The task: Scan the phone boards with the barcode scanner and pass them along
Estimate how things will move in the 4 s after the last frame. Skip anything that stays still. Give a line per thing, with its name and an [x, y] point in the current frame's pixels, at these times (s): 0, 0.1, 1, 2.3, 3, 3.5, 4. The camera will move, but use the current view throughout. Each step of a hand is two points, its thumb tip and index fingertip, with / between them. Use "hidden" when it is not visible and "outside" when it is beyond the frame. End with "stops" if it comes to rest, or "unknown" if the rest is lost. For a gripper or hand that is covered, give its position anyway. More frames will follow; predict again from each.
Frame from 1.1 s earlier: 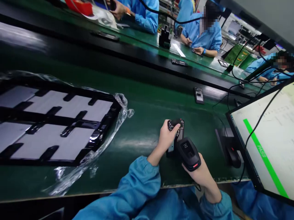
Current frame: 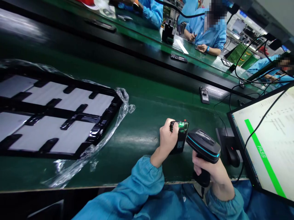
black handheld barcode scanner: [204, 149] [205, 149] [194, 161] [190, 131] [188, 136] [197, 128] [200, 146]
black phone with exposed board: [180, 136] [180, 137] [183, 133] [180, 146] [180, 146] [185, 143] [183, 145]
white phone battery: hidden hidden hidden hidden [163, 118] [181, 143] [182, 148]
left hand: [175, 123]/[176, 125] [176, 124]/[176, 125] [182, 126]/[175, 117] unknown
right hand: [192, 158]/[194, 161] [194, 159]/[196, 163] [186, 174]/[188, 170] [185, 133]/[182, 129] [183, 145]/[182, 141] [193, 130]/[189, 125] [198, 151]/[193, 138]

